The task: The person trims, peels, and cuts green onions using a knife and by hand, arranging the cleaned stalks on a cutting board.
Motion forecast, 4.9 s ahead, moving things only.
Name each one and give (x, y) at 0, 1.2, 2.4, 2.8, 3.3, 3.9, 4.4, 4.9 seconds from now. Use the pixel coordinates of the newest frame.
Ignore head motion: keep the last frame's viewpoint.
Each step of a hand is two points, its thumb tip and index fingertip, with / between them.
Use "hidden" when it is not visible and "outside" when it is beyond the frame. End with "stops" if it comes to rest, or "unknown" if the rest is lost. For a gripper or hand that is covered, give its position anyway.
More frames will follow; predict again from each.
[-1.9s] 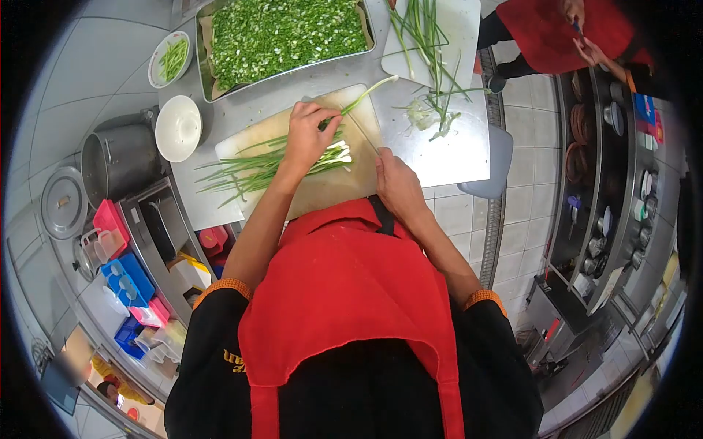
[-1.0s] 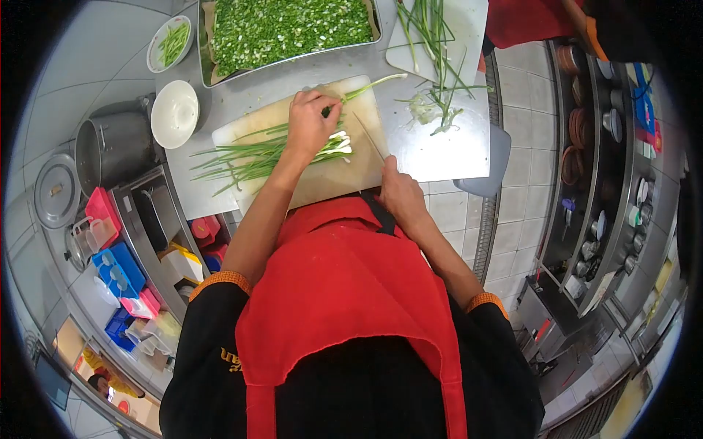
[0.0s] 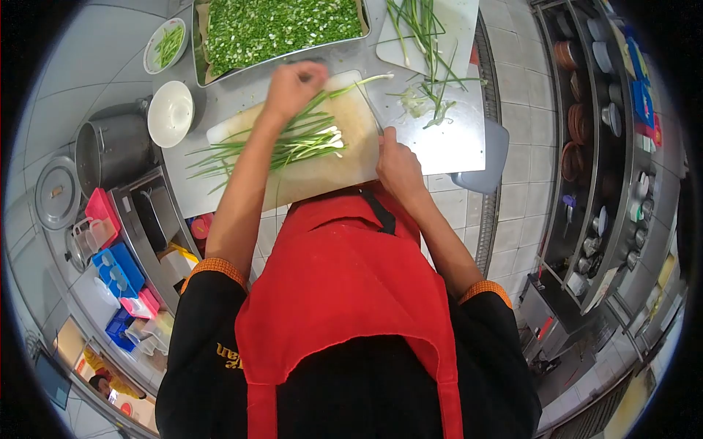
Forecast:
white-handled knife: (373, 113) (401, 132) (365, 76) (296, 100) (408, 110) (496, 66) (540, 83) (471, 79)
single green onion: (338, 92) (354, 93) hidden hidden hidden hidden (308, 104) (308, 104)
bunch of trimmed green onions: (280, 149) (280, 149) (250, 155) (247, 155) (264, 147) (283, 139) (297, 138) (305, 133)
left hand: (325, 79)/(326, 74) (350, 97)/(350, 91) (309, 112)/(307, 105) (323, 161)/(305, 133) (326, 147)/(323, 133) (349, 140)/(351, 116) (485, 113)/(488, 104) (311, 127)/(309, 124)
right hand: (381, 143)/(388, 143) (400, 157)/(405, 156) (390, 88)/(376, 72) (320, 112)/(307, 100) (400, 121)/(412, 100) (486, 88)/(492, 72) (510, 108)/(516, 81) (455, 102)/(464, 84)

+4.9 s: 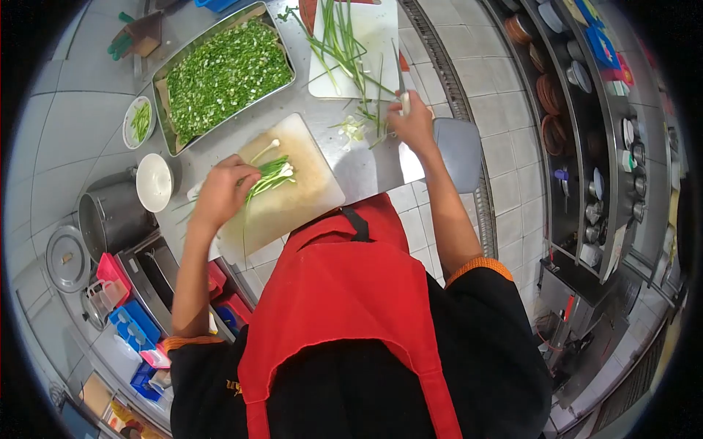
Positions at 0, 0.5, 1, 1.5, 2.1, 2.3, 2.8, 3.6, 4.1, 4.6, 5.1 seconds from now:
white-handled knife: (401, 88) (378, 73) (278, 117) (380, 66) (397, 133) (400, 130) (383, 48) (265, 112) (319, 96) (331, 91) (306, 81)
bunch of trimmed green onions: (250, 184) (234, 190) (235, 191) (235, 191) (235, 191) (235, 191) (235, 191) (235, 191) (235, 191) (222, 197) (209, 203)
single green onion: hidden hidden hidden (355, 63) (353, 100) (348, 97) (340, 99) (310, 98) (311, 101) (318, 101) (293, 108)
green onion leaf: hidden hidden hidden hidden (376, 156) (354, 161) (328, 154) (235, 144) (209, 187) (230, 183) hidden
left hand: (257, 177)/(257, 174) (230, 170)/(222, 161) (145, 223)/(138, 217) (301, 133)/(302, 125) (344, 113)/(354, 116) (340, 116)/(345, 114) (321, 122)/(329, 122) (223, 142)/(226, 130) (196, 182)/(202, 175) (230, 182)/(226, 179) (238, 190)/(242, 173)
right hand: (391, 115)/(396, 94) (354, 97)/(361, 63) (281, 134)/(274, 112) (380, 86)/(386, 68) (376, 174)/(385, 149) (372, 167)/(383, 144) (348, 78)/(363, 60) (260, 167)/(248, 127) (307, 123)/(314, 102) (311, 109)/(335, 88) (285, 139)/(312, 87)

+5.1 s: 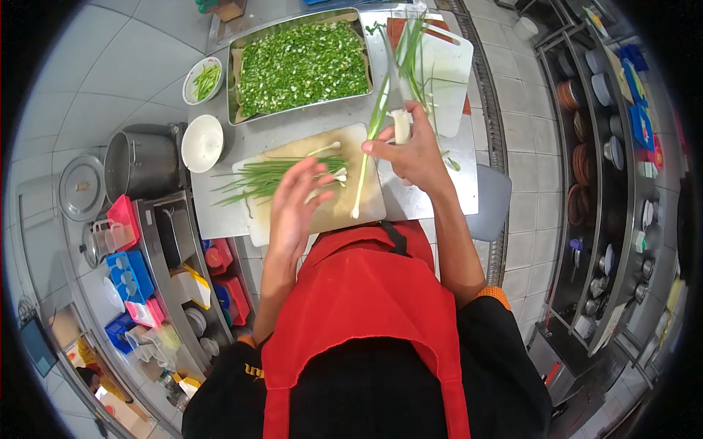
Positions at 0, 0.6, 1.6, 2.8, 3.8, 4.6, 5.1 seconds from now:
white-handled knife: (397, 99) (383, 117) (390, 104) (403, 85) (413, 82) (403, 113) (437, 168)
single green onion: (378, 119) (330, 127) (334, 128) (344, 148) (348, 134) (331, 132) (335, 155)
left hand: (305, 175)/(309, 161) (333, 150)/(338, 146) (335, 150)/(340, 140) (330, 150)/(342, 142) (318, 141)/(316, 144) (318, 143)/(307, 147) (341, 162)/(343, 157)
right hand: (366, 143)/(397, 106) (355, 157)/(374, 121) (354, 154)/(379, 119) (358, 123)/(381, 88) (360, 118)/(396, 91) (370, 129)/(389, 115) (428, 185)/(428, 181)

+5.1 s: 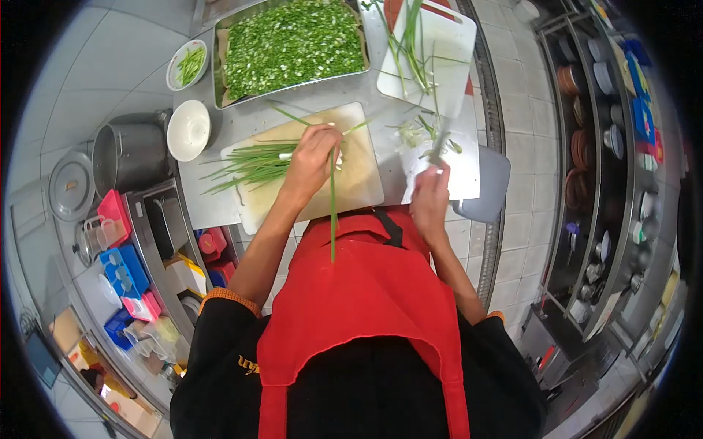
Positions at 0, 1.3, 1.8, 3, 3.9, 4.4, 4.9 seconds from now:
white-handled knife: (438, 150) (376, 174) (367, 175) (441, 189) (456, 185) (540, 198) (452, 138)
single green onion: (330, 137) (342, 151) (340, 147) (338, 148) (335, 146) (325, 115) (349, 131)
left hand: (336, 145)/(339, 140) (343, 158)/(348, 150) (343, 159)/(347, 154) (347, 131)/(343, 130) (330, 155)/(327, 152) (320, 117)/(325, 128) (341, 131)/(351, 138)
right hand: (429, 168)/(429, 163) (382, 195)/(388, 191) (375, 196)/(379, 192) (436, 211)/(436, 216) (452, 200)/(448, 209) (509, 188)/(514, 183) (401, 151)/(427, 149)

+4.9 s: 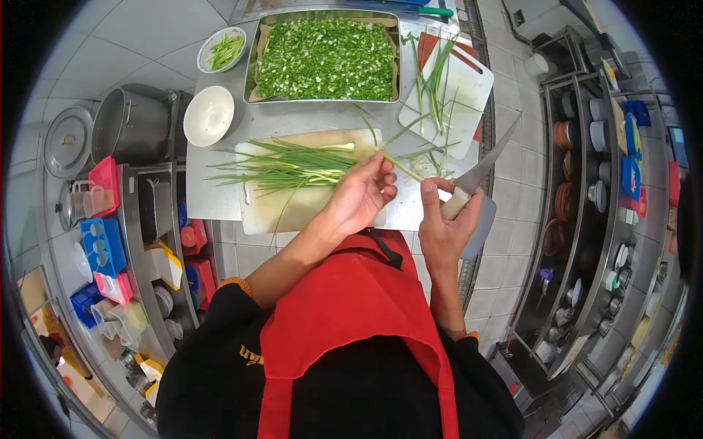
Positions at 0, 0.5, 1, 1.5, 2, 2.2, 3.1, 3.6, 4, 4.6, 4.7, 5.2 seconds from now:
white-handled knife: (472, 178) (583, 59) outside hidden (351, 93) (361, 114) (410, 126) (409, 133) (448, 172) (472, 216) (473, 221) (463, 223)
bunch of trimmed green onions: (290, 167) (290, 167) (290, 167) (290, 167) (290, 167) (290, 167) (287, 162) (289, 166) (301, 157) (326, 151) stops
single green onion: (384, 155) (505, 160) (472, 27) (328, 48) (268, 92) (302, 153) (305, 149) (318, 148) (316, 147) hidden hidden hidden
loose bunch of untrimmed green onions: (435, 86) (435, 86) (435, 86) (435, 86) (435, 86) (435, 86) (435, 86) (435, 86) (435, 86) (446, 85) (447, 82) (449, 78)
left hand: (374, 153)/(382, 161) (498, 151)/(495, 113) (455, 30)/(438, 7) (347, 72)/(332, 33) (270, 114)/(279, 100) (264, 160)/(269, 145) (347, 170)/(352, 139) (332, 141)/(338, 141) (324, 154)/(324, 144) (432, 107)/(410, 93) (438, 104)/(409, 84) (443, 104)/(427, 78)
right hand: (430, 182)/(449, 183) (554, 111)/(563, 49) unknown

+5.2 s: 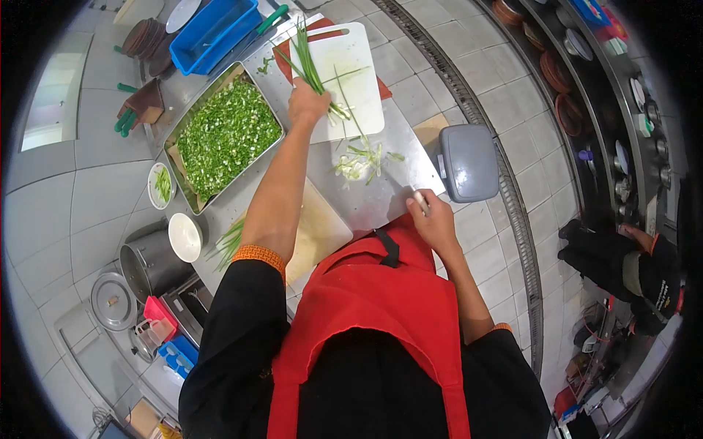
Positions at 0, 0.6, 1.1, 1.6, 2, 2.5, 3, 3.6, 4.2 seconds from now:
white-handled knife: (414, 194) (359, 193) stops
single green onion: hidden (315, 100) (318, 105) (321, 110) (325, 112) (320, 108) (322, 114) (318, 136) (306, 160)
loose bunch of untrimmed green onions: (310, 71) (318, 83) stops
left hand: (330, 94)/(301, 84) (311, 110)/(298, 102) (322, 112)/(313, 113) (307, 119)/(309, 120) (324, 119)/(324, 121) (317, 127)/(316, 129) (324, 131)/(327, 135) (304, 133)/(306, 125) (293, 161)/(293, 157)
right hand: (413, 200)/(418, 194) (353, 121)/(361, 122) (362, 152)/(370, 156) (319, 106)/(323, 105) (344, 107)/(341, 114) (367, 145)/(370, 146) (330, 114)/(331, 114) (321, 155)/(322, 156) (315, 160)/(310, 163)

